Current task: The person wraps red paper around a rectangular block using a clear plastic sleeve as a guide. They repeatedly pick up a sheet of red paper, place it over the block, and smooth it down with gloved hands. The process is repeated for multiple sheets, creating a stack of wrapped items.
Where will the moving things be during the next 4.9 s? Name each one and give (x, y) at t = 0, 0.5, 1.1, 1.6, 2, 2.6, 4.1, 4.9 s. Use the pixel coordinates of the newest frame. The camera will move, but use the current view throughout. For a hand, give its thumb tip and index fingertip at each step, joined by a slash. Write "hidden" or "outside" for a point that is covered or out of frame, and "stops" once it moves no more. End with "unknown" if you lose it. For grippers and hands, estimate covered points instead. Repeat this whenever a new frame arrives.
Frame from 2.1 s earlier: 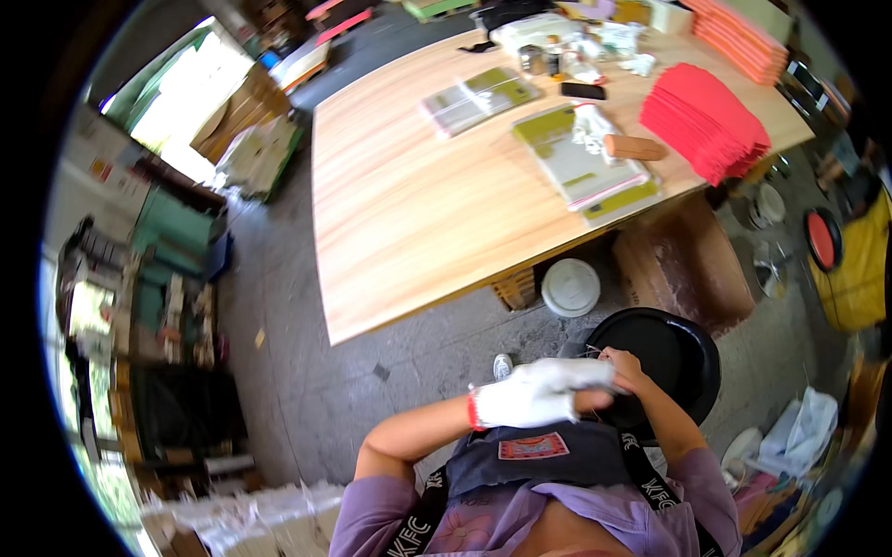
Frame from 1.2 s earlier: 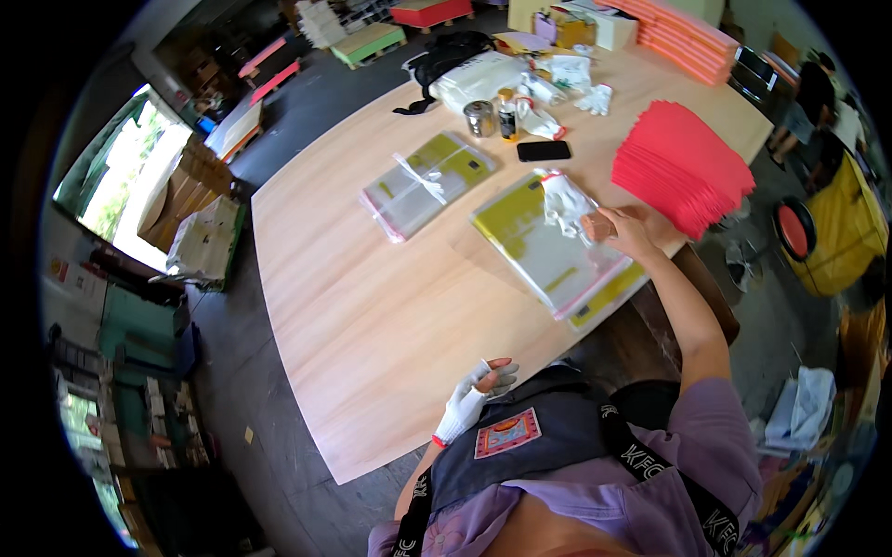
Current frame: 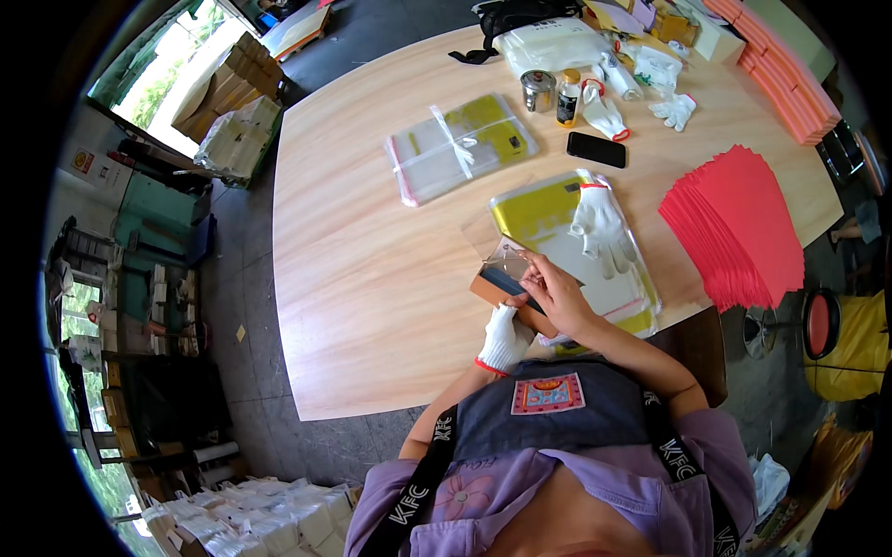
brown glasses case: (513, 298) (513, 293) (502, 279) (481, 138) stops
thin-framed eyeglasses: (510, 259) (505, 283) hidden hidden hidden hidden hidden hidden
white work glove with red cuff: (602, 223) (602, 223) (602, 223) (602, 223) (607, 231) (500, 257) (559, 325) hidden
left hand: (515, 299)/(520, 285) (500, 290)/(526, 279) (477, 284)/(490, 270) (477, 307)/(487, 292) (504, 292)/(515, 282) (548, 285)/(536, 268) (590, 383)/(592, 375) (484, 311)/(486, 286)
right hand: (524, 284)/(521, 254) (528, 306)/(518, 281) (524, 293)/(520, 299) (499, 151)/(504, 158) (591, 198)/(597, 189) (544, 247)/(548, 243) (524, 301)/(504, 285) (600, 406)/(605, 408)

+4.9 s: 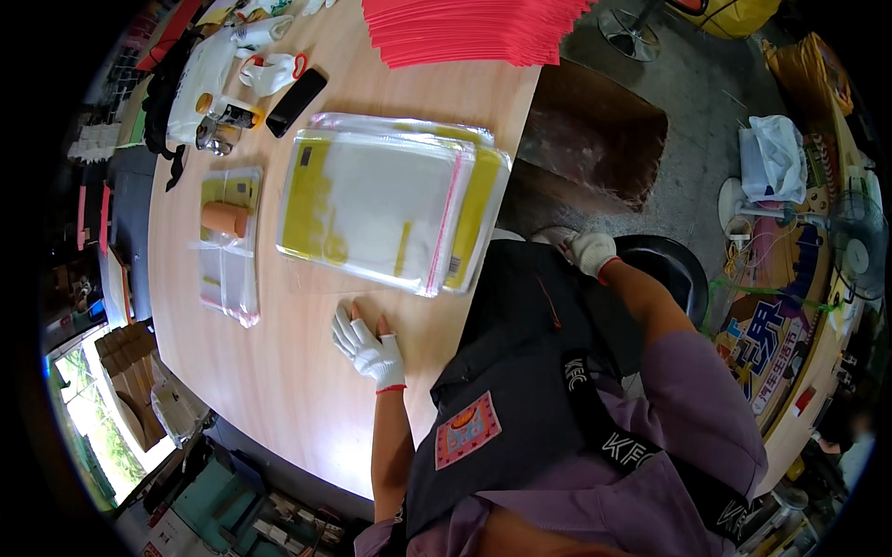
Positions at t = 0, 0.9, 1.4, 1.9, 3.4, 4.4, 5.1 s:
left hand: (380, 318)/(354, 305) (410, 344)/(389, 325) (430, 355)/(416, 337) (489, 313)/(475, 313) (541, 345)/(545, 340) (504, 360)/(506, 358) (545, 344)/(549, 342)
right hand: (567, 249)/(574, 243) (584, 235)/(596, 246) (583, 221)/(588, 222) (552, 203)/(547, 199) (614, 233)/(612, 241) (587, 110)/(587, 126) (608, 209)/(613, 207)

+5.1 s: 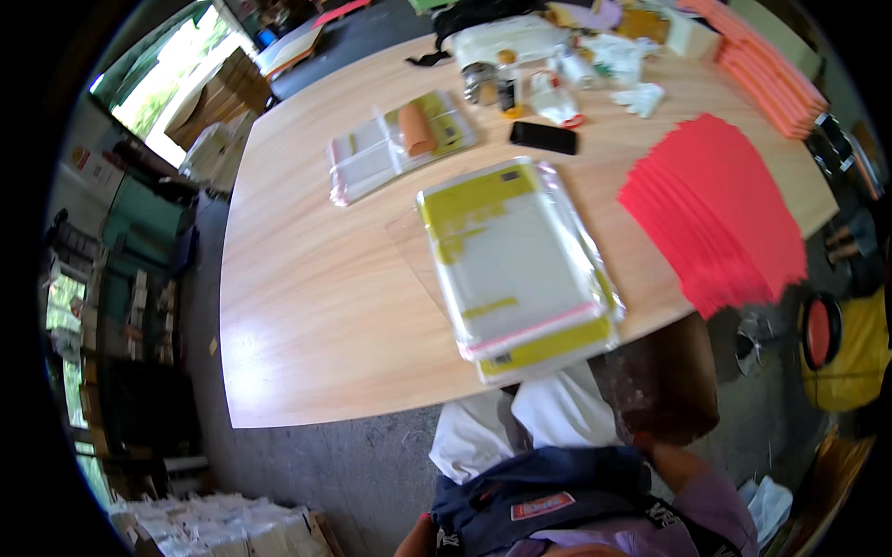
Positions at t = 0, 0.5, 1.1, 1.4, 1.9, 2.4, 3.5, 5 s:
red paper sheet: hidden hidden (733, 186) (741, 193) (737, 188) (749, 241) (589, 349) (512, 297)
clear plastic sleeve with yellow print: (507, 256) (507, 256) (507, 256) (507, 256) (507, 256) (507, 256) (508, 254) (514, 305)
left hand: (463, 474)/(466, 476) (460, 470)/(464, 473) (383, 428)/(387, 431) (383, 404)/(384, 395) (396, 410)/(398, 402) (422, 414)/(424, 403) (467, 309)/(484, 299) (515, 394)/(524, 390)
right hand: (612, 447)/(616, 450) (549, 428)/(549, 438) (714, 350)/(705, 361) (779, 272)/(770, 278) (770, 253)/(772, 271) (783, 292)/(775, 303) (663, 388)/(660, 375) (555, 392)/(546, 388)

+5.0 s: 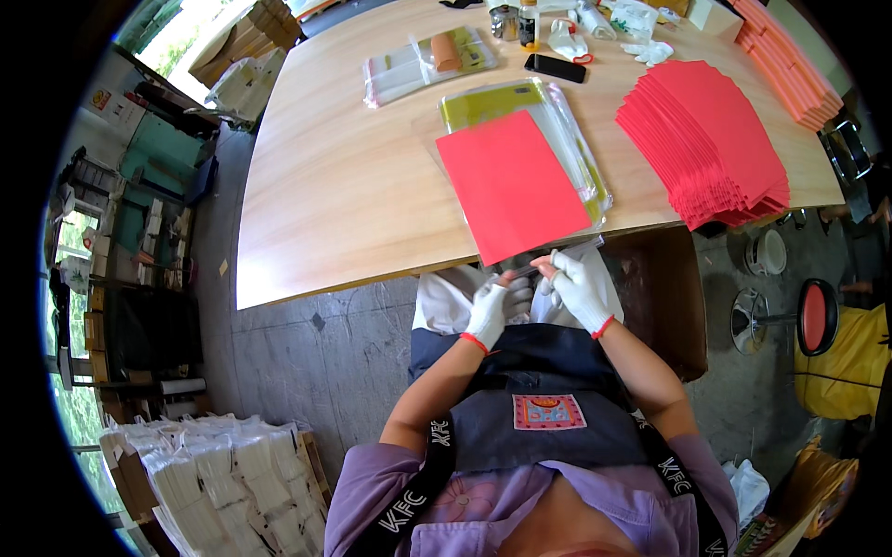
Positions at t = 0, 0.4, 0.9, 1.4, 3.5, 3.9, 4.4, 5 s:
red paper sheet: (513, 185) (515, 182) (507, 192) (512, 189) (374, 205) stops
red paper sheet: (718, 125) (718, 125) (718, 125) (718, 125) (589, 270) (588, 247) (591, 251) (552, 238)
clear plastic sleeve with yellow print: (513, 185) (514, 182) (507, 192) (513, 189) (374, 205) stops
clear plastic sleeve with yellow print: (499, 103) (499, 103) (499, 103) (499, 103) (513, 141) (514, 142) (507, 149) (517, 179)
left hand: (508, 274)/(516, 275) (486, 273)/(493, 275) (476, 284)/(480, 290) (486, 282)/(483, 278) (484, 194)/(488, 183) (476, 182)/(491, 176) (485, 213)/(500, 201) (531, 264)/(543, 260)
right hand: (544, 268)/(536, 266) (500, 276)/(505, 267) (650, 281)/(649, 286) (587, 263)/(585, 243) (677, 293)/(660, 275) (651, 299)/(647, 289) (642, 305)/(635, 289) (594, 293)/(587, 283)

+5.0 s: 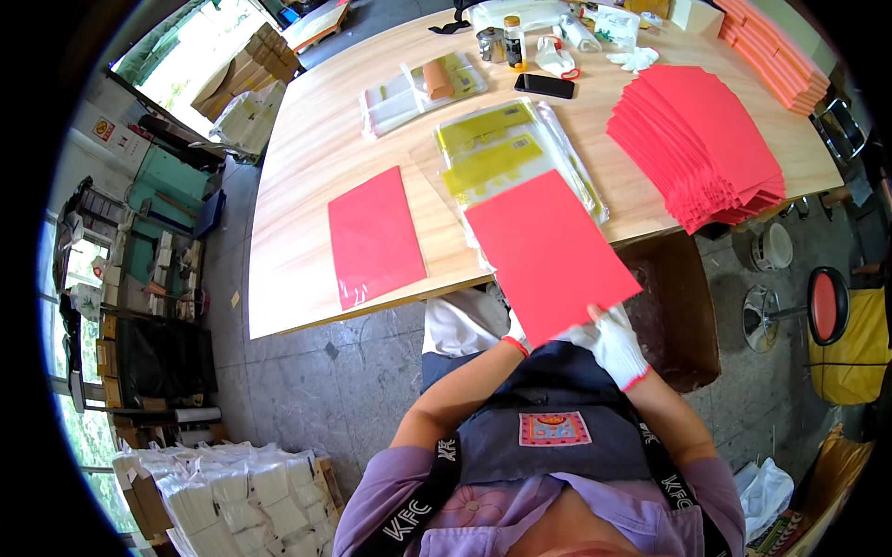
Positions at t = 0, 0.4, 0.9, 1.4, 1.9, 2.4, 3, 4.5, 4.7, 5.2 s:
red paper sheet: (549, 256) (510, 207) (513, 207) (509, 214) (515, 213) (492, 236) (369, 239) (377, 242) stops
red paper sheet: (711, 130) (711, 130) (711, 130) (711, 130) (711, 130) (711, 130) (711, 130) (727, 161) (666, 190) (587, 253)
clear plastic sleeve with yellow print: (510, 202) (509, 207) (512, 207) (509, 214) (516, 213) (492, 236) (368, 239) (377, 242) stops
clear plastic sleeve with yellow print: hidden (495, 131) (495, 131) (495, 131) (495, 131) (495, 131) (495, 131) (529, 166) (521, 165) (517, 159)
left hand: (532, 284)/(544, 278) (516, 298)/(522, 294) (494, 294)/(499, 298) (485, 309)/(485, 311) (489, 305)/(486, 301) (447, 300)/(443, 282) (344, 303)/(336, 290) (499, 233)/(500, 221) (480, 216)/(485, 207) (474, 213)/(483, 206)
right hand: (594, 306)/(587, 297) (549, 290)/(538, 282) (507, 296)/(507, 284) (654, 316)/(652, 315) (596, 285)/(592, 262) (561, 279)/(562, 281) (419, 266)/(422, 253) (762, 221)/(761, 215) (740, 252)/(734, 230) (652, 302)/(649, 288)

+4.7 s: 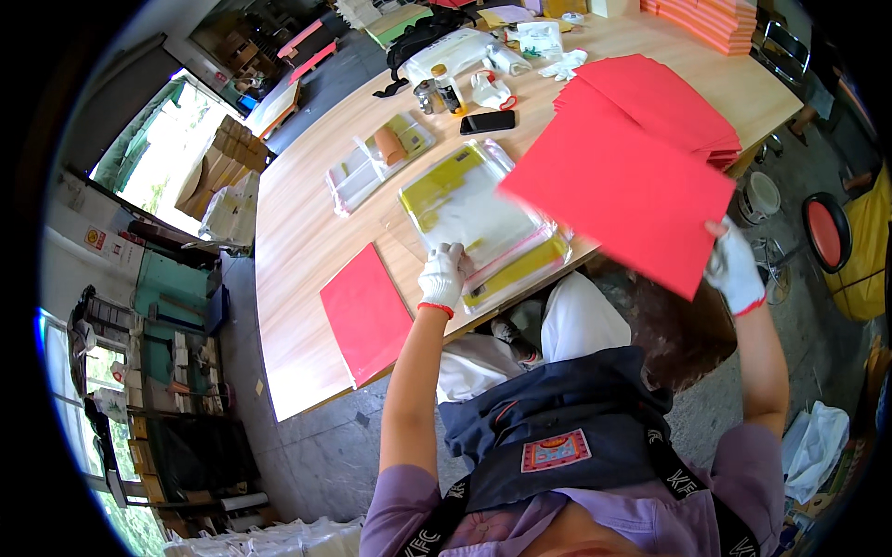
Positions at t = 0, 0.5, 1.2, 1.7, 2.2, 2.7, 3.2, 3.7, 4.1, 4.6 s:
red paper sheet: (620, 188) (566, 271) (545, 281) (534, 283) (489, 244) (490, 243) (490, 249) (481, 274) (399, 301) (378, 310)
clear plastic sleeve with yellow print: (471, 212) (464, 209) (448, 224) (481, 231) (483, 246) (486, 245) (487, 249) (479, 274) (396, 301) (378, 311)
left hand: (459, 265)/(461, 255) (451, 263)/(458, 254) (458, 286)/(437, 262) (515, 314)/(532, 304) (489, 328)/(495, 326) (482, 331)/(488, 332) (477, 343)/(473, 331) (465, 346)/(460, 342) (376, 370)/(369, 356) (360, 378)/(352, 366)
right hand: (708, 222)/(697, 203) (639, 299)/(634, 286) (614, 311)/(604, 305) (584, 315)/(576, 309) (527, 320)/(519, 320) (504, 333)/(504, 325) (663, 309)/(666, 299) (559, 289)/(573, 289) (465, 318)/(469, 319) (469, 297)/(460, 294)

